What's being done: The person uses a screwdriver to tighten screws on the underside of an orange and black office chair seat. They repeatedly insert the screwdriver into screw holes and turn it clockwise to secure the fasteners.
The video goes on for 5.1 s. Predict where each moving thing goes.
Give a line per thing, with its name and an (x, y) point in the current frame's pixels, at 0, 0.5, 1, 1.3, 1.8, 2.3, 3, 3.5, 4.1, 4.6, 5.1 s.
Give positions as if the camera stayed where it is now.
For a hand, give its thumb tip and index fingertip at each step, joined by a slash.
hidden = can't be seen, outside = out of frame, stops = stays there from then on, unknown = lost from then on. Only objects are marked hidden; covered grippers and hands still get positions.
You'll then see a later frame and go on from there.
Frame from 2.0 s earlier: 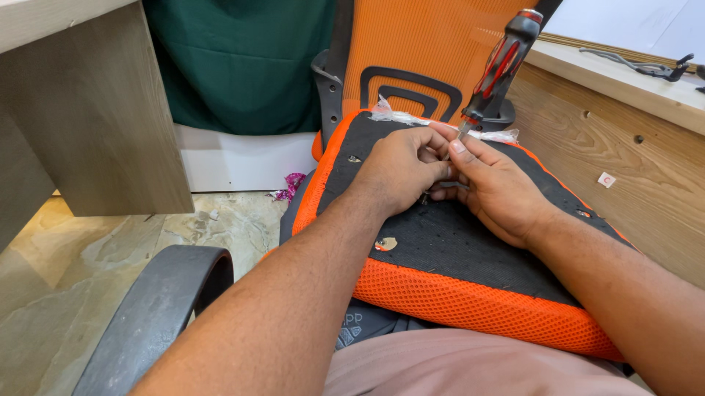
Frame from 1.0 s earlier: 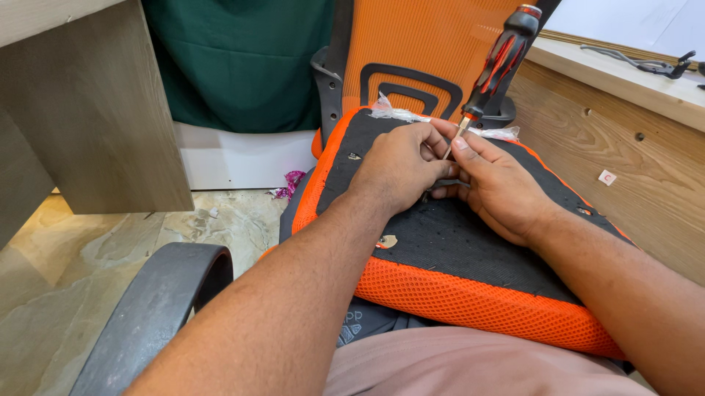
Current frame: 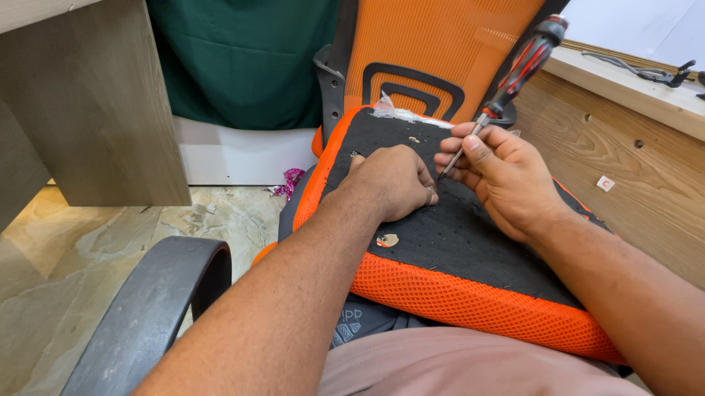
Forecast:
left hand: (438, 203)/(432, 200) (436, 197)/(432, 182) (442, 203)/(430, 184) (438, 188)/(422, 149) (436, 203)/(433, 199) (443, 196)/(442, 183) (450, 198)/(426, 197) (444, 195)/(431, 193) (446, 197)/(430, 196) (444, 193)/(448, 171) (439, 192)/(448, 167)
right hand: (470, 138)/(456, 134) (484, 134)/(471, 131) (478, 139)/(465, 133) (481, 137)/(471, 133) (480, 141)/(470, 136) (478, 142)/(469, 138) (475, 145)/(464, 142) stops

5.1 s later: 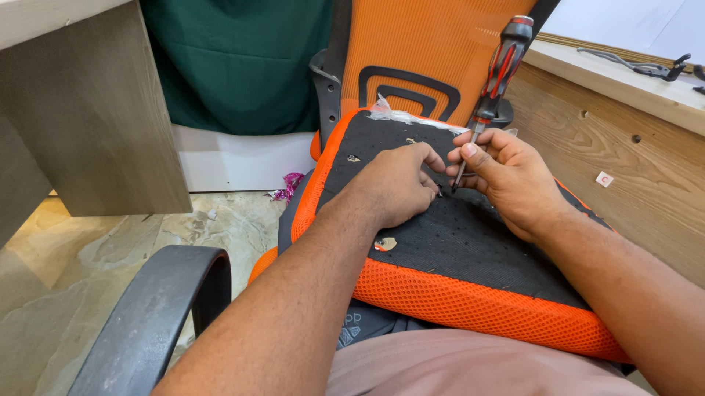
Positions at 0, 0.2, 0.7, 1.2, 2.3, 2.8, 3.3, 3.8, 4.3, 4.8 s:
red and black screwdriver: (489, 105) (488, 105) (488, 105) (487, 104) (487, 105) (488, 104) (483, 102) (485, 103) (477, 122) (453, 110)
small black clip: (438, 191) (438, 189) (439, 190) (439, 190) (439, 190) (434, 194) (429, 199) (422, 206) hidden hidden
left hand: (434, 193)/(443, 168) (434, 202)/(429, 178) (428, 200)/(429, 182) (429, 203)/(429, 185) (419, 183)/(418, 170) (438, 195)/(433, 182) (442, 198)/(445, 197) (419, 208)/(417, 204) (399, 227)/(394, 217) (378, 193)/(375, 184)
right hand: (469, 147)/(459, 144) (469, 147)/(458, 144) (469, 147)/(460, 145) (469, 147)/(457, 145) (469, 147)/(460, 146) (470, 148)/(460, 144) (481, 142)/(469, 141) (478, 143)/(465, 143) (452, 156)/(444, 159) (429, 142)/(422, 142)

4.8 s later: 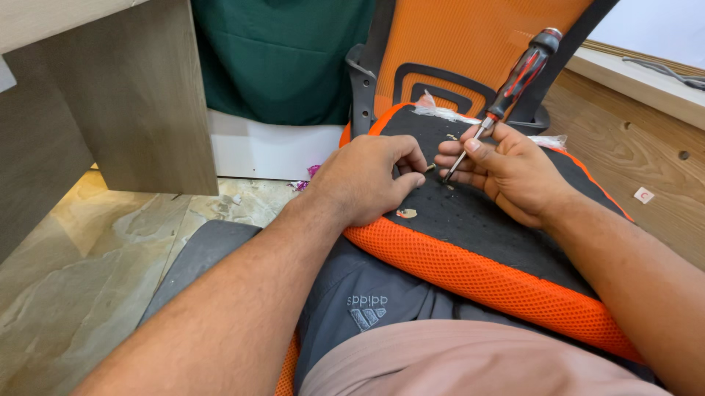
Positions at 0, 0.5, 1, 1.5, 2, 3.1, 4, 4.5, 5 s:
red and black screwdriver: (500, 107) (492, 97) (494, 102) (496, 96) (479, 84) (438, 86) (458, 87) stops
small silver screw: (430, 168) (410, 154) (420, 158) stops
left hand: (419, 181)/(416, 173) (409, 183)/(401, 177) (408, 199)/(404, 189) (412, 199)/(403, 191) (417, 195)/(403, 176) (416, 199)/(388, 170) (423, 188)/(410, 187) stops
right hand: (472, 137)/(465, 137) (463, 134)/(456, 131) (467, 141)/(457, 138) (466, 139)/(457, 133) (452, 131)/(442, 123) (426, 140)/(403, 133) (455, 103)/(429, 89) (454, 89)/(430, 79) (497, 20)/(469, 25)

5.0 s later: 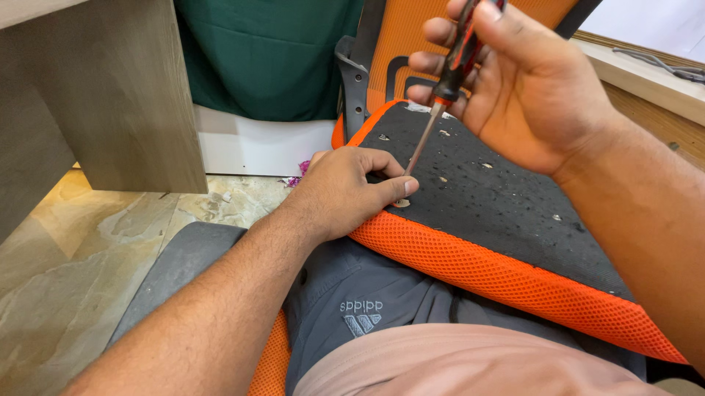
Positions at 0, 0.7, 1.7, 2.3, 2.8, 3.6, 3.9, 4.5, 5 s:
red and black screwdriver: (453, 77) (465, 90) (461, 87) (462, 80) (449, 74) (468, 80) (458, 76) (476, 84) (428, 63)
right hand: (494, 9)/(463, 15) (453, 4)/(474, 41) outside/(477, 35) outside/(484, 46) outside/(452, 30) (450, 18)/(466, 65) outside/(475, 24) outside/(492, 34) outside/(425, 4)

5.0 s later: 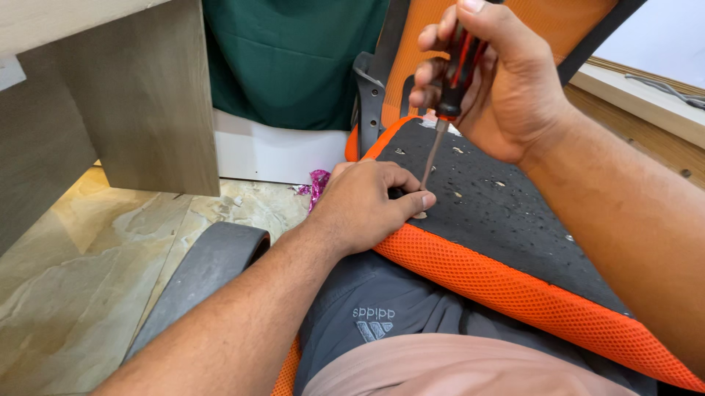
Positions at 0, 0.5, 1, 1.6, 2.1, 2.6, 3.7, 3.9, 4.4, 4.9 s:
red and black screwdriver: (455, 88) (469, 91) (468, 85) (484, 91) (470, 85) outside (511, 2) (509, 1) outside outside
small black clip: (397, 194) (398, 195) (397, 191) (397, 193) hidden hidden hidden (424, 204) hidden hidden
left hand: (431, 201)/(419, 200) (431, 202)/(418, 202) (431, 208)/(414, 204) (431, 204)/(415, 199) (477, 117)/(450, 79) (539, 46)/(487, 10) (539, 22)/(510, 44) (549, 9)/(519, 51) (542, 20)/(492, 33) (567, 13)/(524, 36)
right hand: (476, 7)/(455, 35) (463, 7)/(482, 47) outside/(466, 22) (481, 11)/(494, 41) (458, 4)/(456, 37) outside outside outside outside outside

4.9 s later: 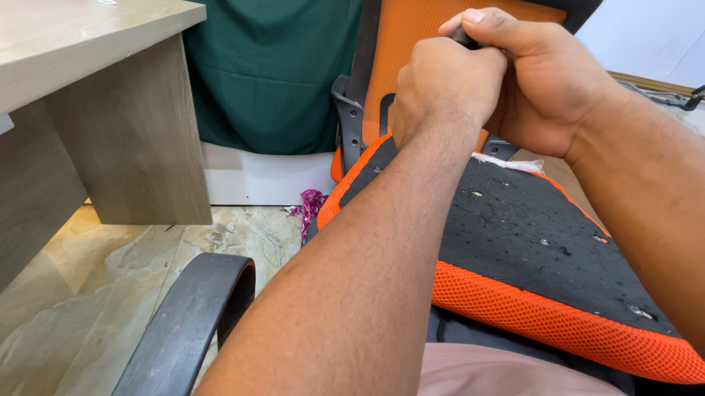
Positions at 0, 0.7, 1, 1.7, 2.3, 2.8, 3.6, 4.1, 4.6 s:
red and black screwdriver: (463, 38) (454, 49) (462, 37) (453, 39) (459, 43) (452, 37) (469, 37) (465, 39) (478, 43)
left hand: (496, 50)/(466, 68) (480, 64)/(445, 58) (486, 55)/(462, 65) (487, 50)/(444, 59) (487, 59)/(467, 69) (475, 49)/(456, 64) (502, 59)/(475, 55) (497, 53)/(483, 70) (511, 71)/(466, 57)
right hand: (473, 14)/(446, 34) (475, 5)/(436, 34) (479, 5)/(452, 33) (463, 9)/(444, 41) (466, 9)/(453, 36) (476, 21)/(443, 39) (497, 14)/(447, 42) (490, 23)/(450, 41) (493, 24)/(460, 44)

